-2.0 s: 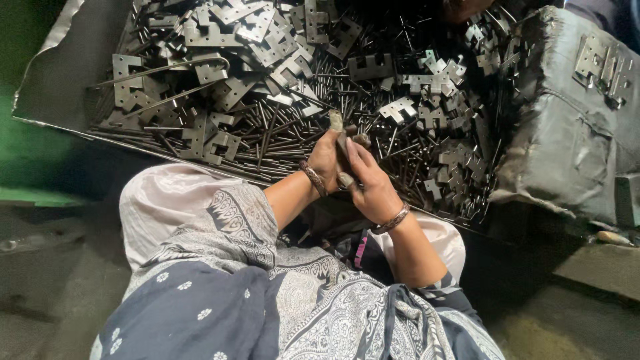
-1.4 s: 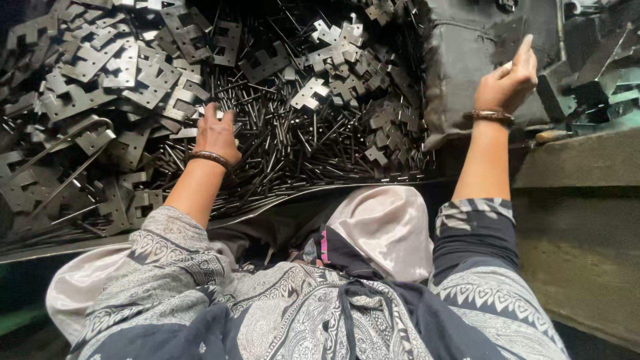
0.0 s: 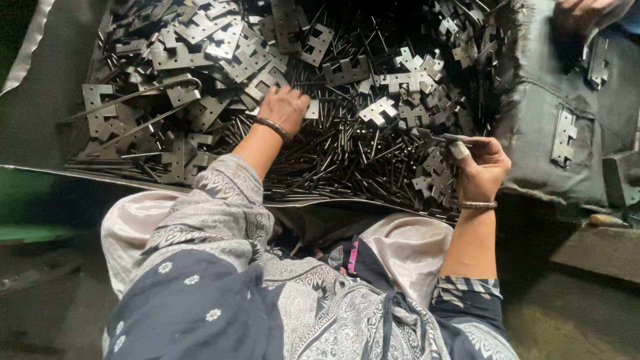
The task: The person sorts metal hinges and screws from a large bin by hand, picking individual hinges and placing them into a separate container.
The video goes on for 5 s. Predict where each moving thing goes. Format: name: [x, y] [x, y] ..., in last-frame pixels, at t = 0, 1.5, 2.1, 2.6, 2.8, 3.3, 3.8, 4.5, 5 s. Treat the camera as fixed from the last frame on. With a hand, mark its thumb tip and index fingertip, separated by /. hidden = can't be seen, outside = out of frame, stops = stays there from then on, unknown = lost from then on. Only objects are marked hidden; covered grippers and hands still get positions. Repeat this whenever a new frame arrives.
steel hinge leaf: [448, 139] outside [584, 142] stops
steel hinge leaf: [308, 109] hidden [577, 143] [577, 143] [577, 143] [577, 143] hidden hidden hidden
steel hinge leaf: hidden hidden hidden [305, 166] [303, 167] [267, 132] [312, 157] [492, 122] [545, 116]
steel hinge leaf: hidden hidden [451, 176] [440, 166] [442, 162] [421, 163] [314, 171] [505, 124] [557, 118]
left hand: [298, 107]/[301, 103] [320, 164]/[314, 154] [285, 165]/[292, 150] [288, 172]/[290, 166] [287, 170]/[289, 164] [271, 123]/[274, 117] [326, 143]/[336, 145] [225, 160]/[191, 121] [184, 140]/[167, 121]
right hand: [459, 142]/[466, 141] [614, 164]/[639, 144] [434, 184]/[445, 171] [429, 175]/[440, 163] [430, 161]/[434, 155] [426, 158]/[424, 139] [339, 170]/[326, 142] [499, 137]/[513, 115] [515, 139]/[527, 113]

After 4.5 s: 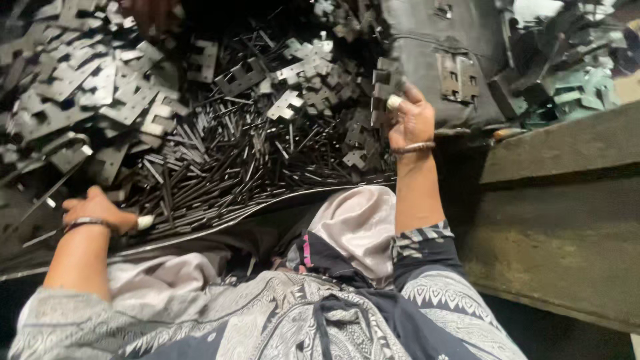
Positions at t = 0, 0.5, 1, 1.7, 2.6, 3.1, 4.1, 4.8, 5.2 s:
steel hinge leaf: [380, 92] [421, 71] [409, 73] [409, 73] [409, 73] [409, 73] hidden hidden hidden
steel hinge leaf: [388, 92] [428, 72] [413, 75] [413, 75] [413, 75] [413, 75] hidden hidden hidden
steel hinge leaf: hidden hidden [194, 173] [203, 179] [103, 147] [194, 162] [371, 89] [434, 70] [434, 70]
steel hinge leaf: hidden hidden [353, 144] [347, 125] [335, 128] [335, 123] [379, 90] [442, 70] [442, 70]
steel hinge leaf: hidden hidden hidden [235, 174] [235, 174] [235, 174] hidden [228, 165] [99, 184]
steel hinge leaf: hidden hidden [236, 198] [265, 187] stops
left hand: [146, 220]/[89, 195] [88, 220]/[57, 208] [186, 194]/[178, 167] [193, 185]/[187, 178] [137, 162]/[118, 132] [182, 171]/[185, 165] [268, 185]/[255, 155] [204, 170]/[199, 163] [122, 201]/[105, 159]
right hand: [395, 100]/[400, 77] [410, 96]/[410, 70] [359, 165]/[349, 136] [359, 121]/[362, 114] [333, 136]/[335, 126] [333, 134]/[336, 123] [388, 104]/[391, 83] [369, 133]/[380, 113] [372, 126]/[371, 117]

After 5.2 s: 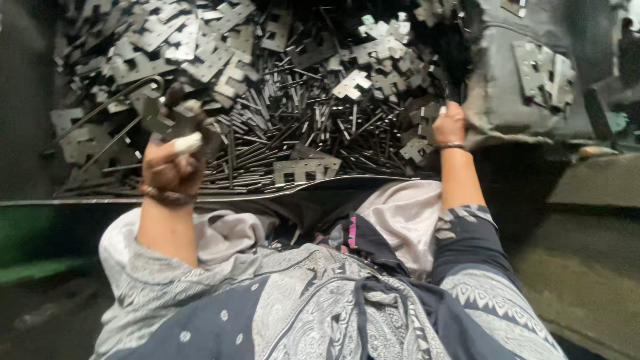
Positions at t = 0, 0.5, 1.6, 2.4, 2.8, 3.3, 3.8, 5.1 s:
steel hinge leaf: [172, 120] [285, 105] [357, 111] [529, 59] [529, 59] [529, 59] hidden hidden
steel hinge leaf: [432, 112] [372, 114] [368, 113] [540, 62] [540, 62] [540, 62] hidden hidden
steel hinge leaf: [297, 172] [297, 172] hidden [285, 155] [219, 74] [268, 96] [282, 122] [306, 126]
steel hinge leaf: hidden hidden hidden hidden hidden [416, 114] [391, 119] [321, 130]
left hand: [188, 140]/[180, 97] [285, 123]/[280, 106] [313, 159]/[307, 131] [273, 145]/[273, 130] [220, 118]/[210, 95] [278, 108]/[268, 91] [268, 131]/[268, 118] [300, 126]/[315, 120]
right hand: [440, 115]/[441, 105] [380, 131]/[387, 103] [379, 128]/[382, 106] [434, 135]/[448, 124] [439, 135]/[446, 126] [446, 98]/[419, 80] [390, 114]/[391, 98] [331, 145]/[325, 116]

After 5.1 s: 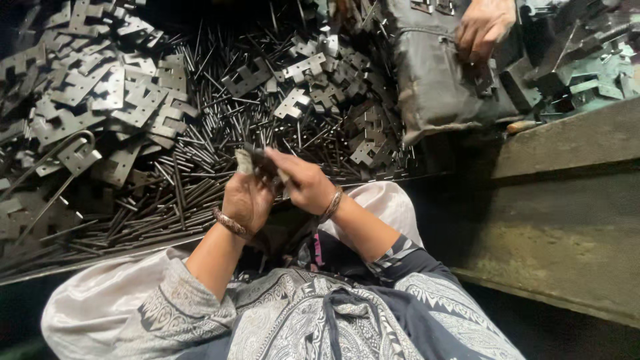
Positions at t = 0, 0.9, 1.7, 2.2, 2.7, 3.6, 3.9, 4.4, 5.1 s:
steel hinge leaf: [256, 160] [444, 66] [444, 66] [444, 66] hidden hidden hidden hidden hidden
steel hinge leaf: [266, 163] [453, 66] [453, 66] [453, 66] hidden hidden hidden hidden hidden
steel hinge leaf: hidden [261, 177] [251, 167] [165, 154] [253, 156] [388, 92] [443, 66] stops
steel hinge leaf: hidden [363, 146] [320, 153] [328, 132] [259, 190] [393, 95] [437, 64] stops
steel hinge leaf: hidden hidden hidden hidden hidden [133, 146] [188, 169] [175, 139] [191, 148]
steel hinge leaf: hidden [290, 98] [290, 98] [290, 98] [290, 98] [290, 98] [280, 98] [299, 83] [329, 118]
left hand: [249, 161]/[263, 152] [249, 171]/[247, 163] [253, 170]/[245, 167] [195, 145]/[189, 141] [253, 146]/[265, 150] [154, 174]/[122, 148] [161, 166]/[157, 155] [186, 152]/[172, 142] [188, 161]/[180, 151]
right hand: [282, 173]/[270, 148] [368, 156]/[359, 136] [332, 148]/[330, 128] [349, 140]/[346, 124] [276, 185]/[264, 158] [417, 69]/[421, 50] [294, 109]/[274, 85] [301, 98]/[289, 84] [318, 121]/[325, 113]

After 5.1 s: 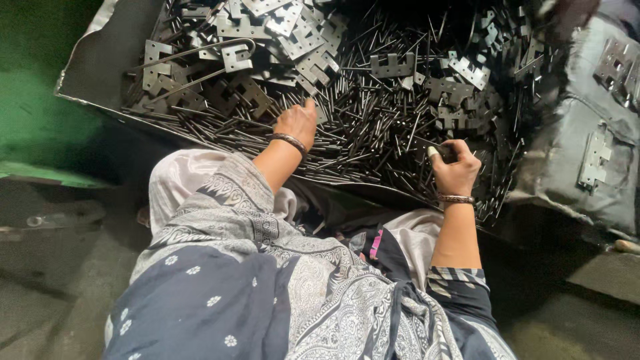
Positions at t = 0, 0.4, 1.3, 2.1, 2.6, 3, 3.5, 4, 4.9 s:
steel hinge leaf: [318, 114] [302, 106] [317, 123] [397, 147] [636, 177] [617, 180] [617, 180] [617, 180] hidden
steel hinge leaf: [444, 152] [448, 140] [396, 143] [406, 149] outside [625, 182] [625, 182] [625, 182] hidden
steel hinge leaf: hidden hidden hidden hidden hidden [326, 146] [284, 80] [329, 142] [352, 143]
steel hinge leaf: hidden hidden hidden hidden hidden [450, 105] [459, 93] [416, 154] [358, 159]
left hand: [305, 122]/[304, 111] [304, 123]/[309, 107] [328, 119]/[334, 98] [338, 143]/[338, 127] [292, 124]/[268, 96] [327, 147]/[335, 138] [296, 102]/[301, 73] [321, 135]/[320, 136] [355, 135]/[367, 135]
right hand: [433, 149]/[444, 146] [455, 151]/[466, 143] [392, 156]/[396, 137] [420, 156]/[426, 133] [635, 184]/outside [459, 129]/[462, 103] [465, 113]/[461, 101] [440, 159]/[445, 145] [361, 172]/[376, 130]

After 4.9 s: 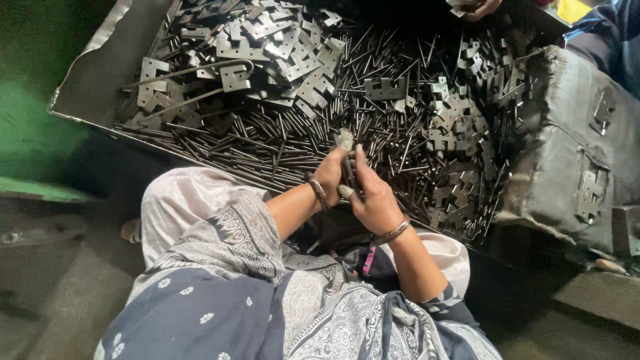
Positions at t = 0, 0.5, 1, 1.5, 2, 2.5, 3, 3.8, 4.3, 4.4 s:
steel hinge leaf: [345, 155] [408, 163] [521, 172] [574, 193] [574, 193] [574, 193] [574, 193] hidden hidden hidden
steel hinge leaf: [351, 170] [419, 164] [535, 179] [591, 200] [591, 200] [591, 200] [591, 200] hidden hidden hidden
steel hinge leaf: hidden [310, 85] [331, 115] [335, 177] [317, 124] [353, 175] [309, 139] [553, 176] [573, 176] [573, 176]
steel hinge leaf: hidden hidden hidden hidden [458, 187] [417, 173] [425, 157] [573, 175] [584, 182] [584, 182]
steel hinge leaf: hidden hidden hidden hidden hidden hidden hidden [323, 93] [333, 150] [319, 158]
left hand: [349, 147]/[360, 148] [303, 109]/[311, 101] [322, 124]/[331, 119] [331, 171]/[338, 163] [325, 137]/[319, 123] [338, 176]/[340, 171] [315, 125]/[326, 119] [311, 130]/[321, 118] [321, 153]/[328, 144] [315, 158]/[326, 139]
right hand: [355, 182]/[370, 142] [421, 181]/[419, 156] [539, 201]/[560, 182] [528, 191]/[541, 166] [460, 199]/[463, 188] [427, 192]/[432, 176] [425, 174]/[430, 159] [563, 188]/[589, 173] [498, 180]/[504, 166] [467, 185]/[469, 168]

